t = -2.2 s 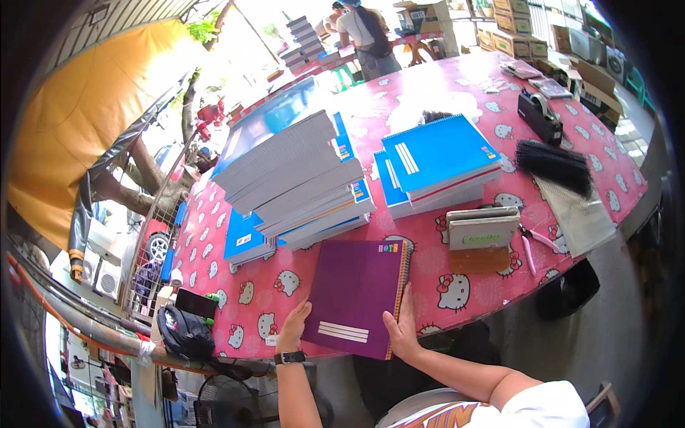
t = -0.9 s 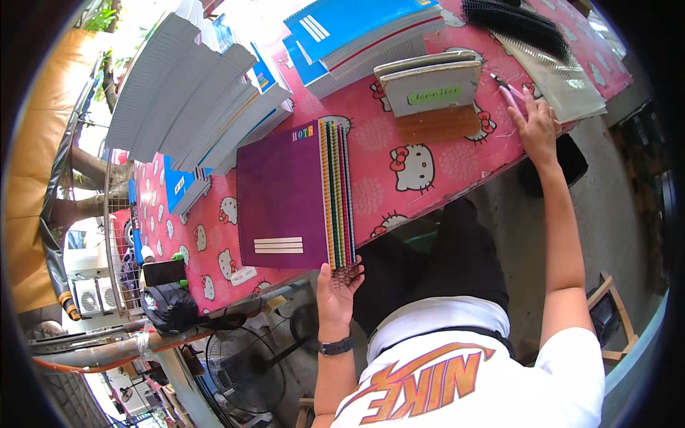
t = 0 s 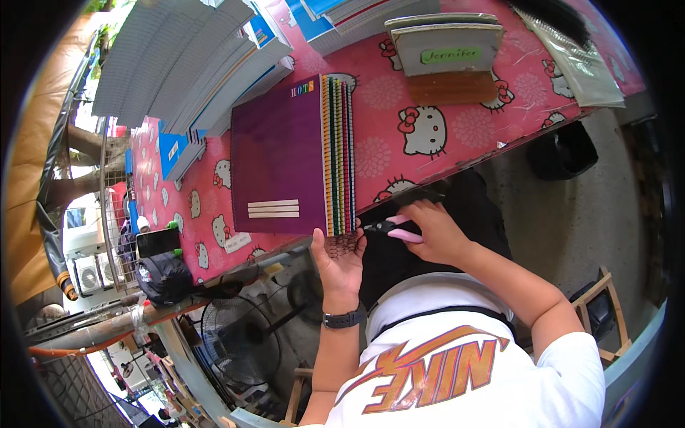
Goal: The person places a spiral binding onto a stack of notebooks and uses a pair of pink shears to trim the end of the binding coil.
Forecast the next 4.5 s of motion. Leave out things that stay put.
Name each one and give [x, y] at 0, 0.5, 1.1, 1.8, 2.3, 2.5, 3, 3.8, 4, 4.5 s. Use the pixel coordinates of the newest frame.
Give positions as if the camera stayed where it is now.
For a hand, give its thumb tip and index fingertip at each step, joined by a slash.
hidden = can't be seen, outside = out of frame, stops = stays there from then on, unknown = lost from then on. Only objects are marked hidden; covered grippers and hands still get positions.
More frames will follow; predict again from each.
pink-handled shears: [394, 227] [375, 237] [373, 232] [370, 233] [370, 232] [368, 232] [366, 234] stops
left hand: [311, 232]/[341, 218] [348, 258]/[346, 247] [350, 252]/[345, 248] [351, 253]/[346, 248] [348, 254]/[344, 251] [349, 254]/[343, 249] [348, 254]/[344, 250] [337, 270]/[345, 245] [330, 271]/[345, 248] [338, 251]/[343, 249]
right hand: [409, 237]/[403, 215] [395, 247]/[388, 220] [389, 238]/[386, 214] [386, 234]/[389, 217] [387, 233]/[389, 213] [384, 235]/[384, 212] [386, 239]/[383, 216] [380, 238]/[382, 215] [374, 240]/[377, 219] [375, 239]/[387, 223]

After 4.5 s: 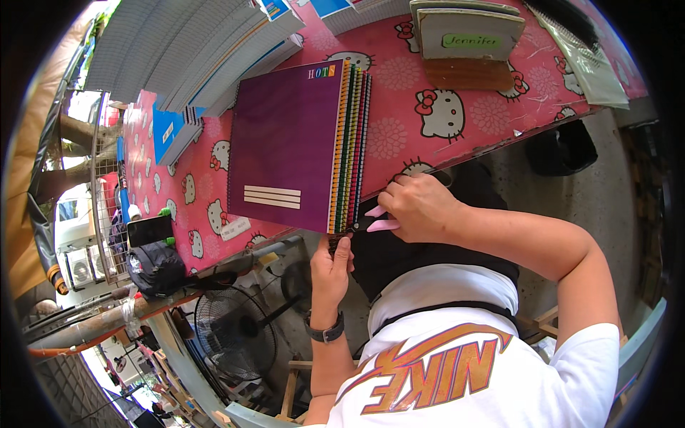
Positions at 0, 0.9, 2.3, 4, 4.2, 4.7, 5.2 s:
pink-handled shears: [372, 221] [368, 223] [364, 224] [420, 121] [420, 121] [423, 122] [391, 213]
left hand: [345, 237]/[349, 235] [345, 239]/[338, 241] [345, 241]/[342, 238] [289, 236]/[275, 228] [312, 223]/[311, 215] [326, 214]/[327, 211] [311, 214]/[319, 211]

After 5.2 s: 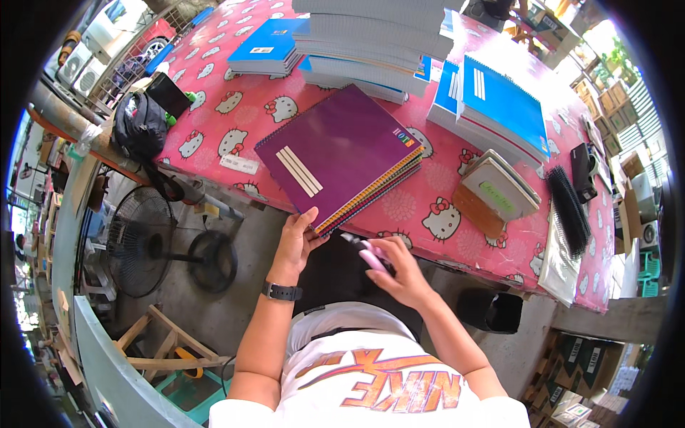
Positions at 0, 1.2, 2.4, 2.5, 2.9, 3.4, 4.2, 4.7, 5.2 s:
pink-handled shears: [368, 253] [352, 257] [344, 256] [348, 259] [348, 256] [350, 261] [351, 258] [353, 259] [345, 260]
left hand: [311, 208]/[314, 211] [309, 224]/[297, 210] [302, 211]/[299, 211] [302, 211]/[299, 211] [301, 210]/[300, 211] [302, 211]/[304, 211] [300, 211]/[309, 213] [303, 211]/[320, 213] [303, 213]/[310, 214]
right hand: [372, 274]/[374, 242] [354, 277]/[358, 244] [349, 267]/[347, 243] [350, 264]/[343, 252] [352, 272]/[351, 242] [355, 262]/[343, 255] [358, 272]/[353, 255] [356, 279]/[360, 250] [348, 277]/[352, 249]

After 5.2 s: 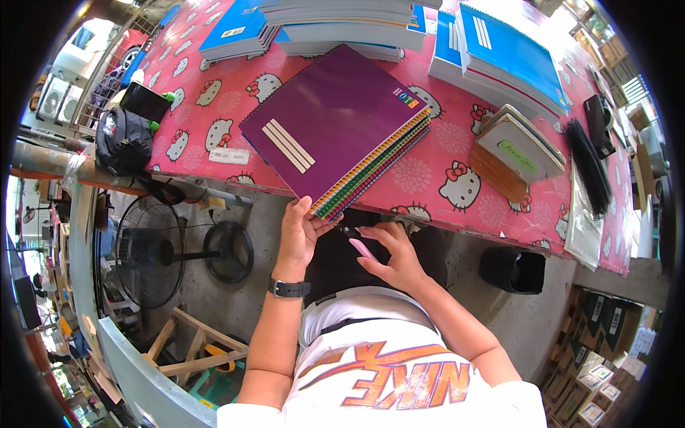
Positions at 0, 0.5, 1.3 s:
pink-handled shears: [359, 242] [360, 240] [394, 223]
right hand: [364, 260]/[365, 229] [365, 259]/[365, 229] [402, 245]/[406, 215]

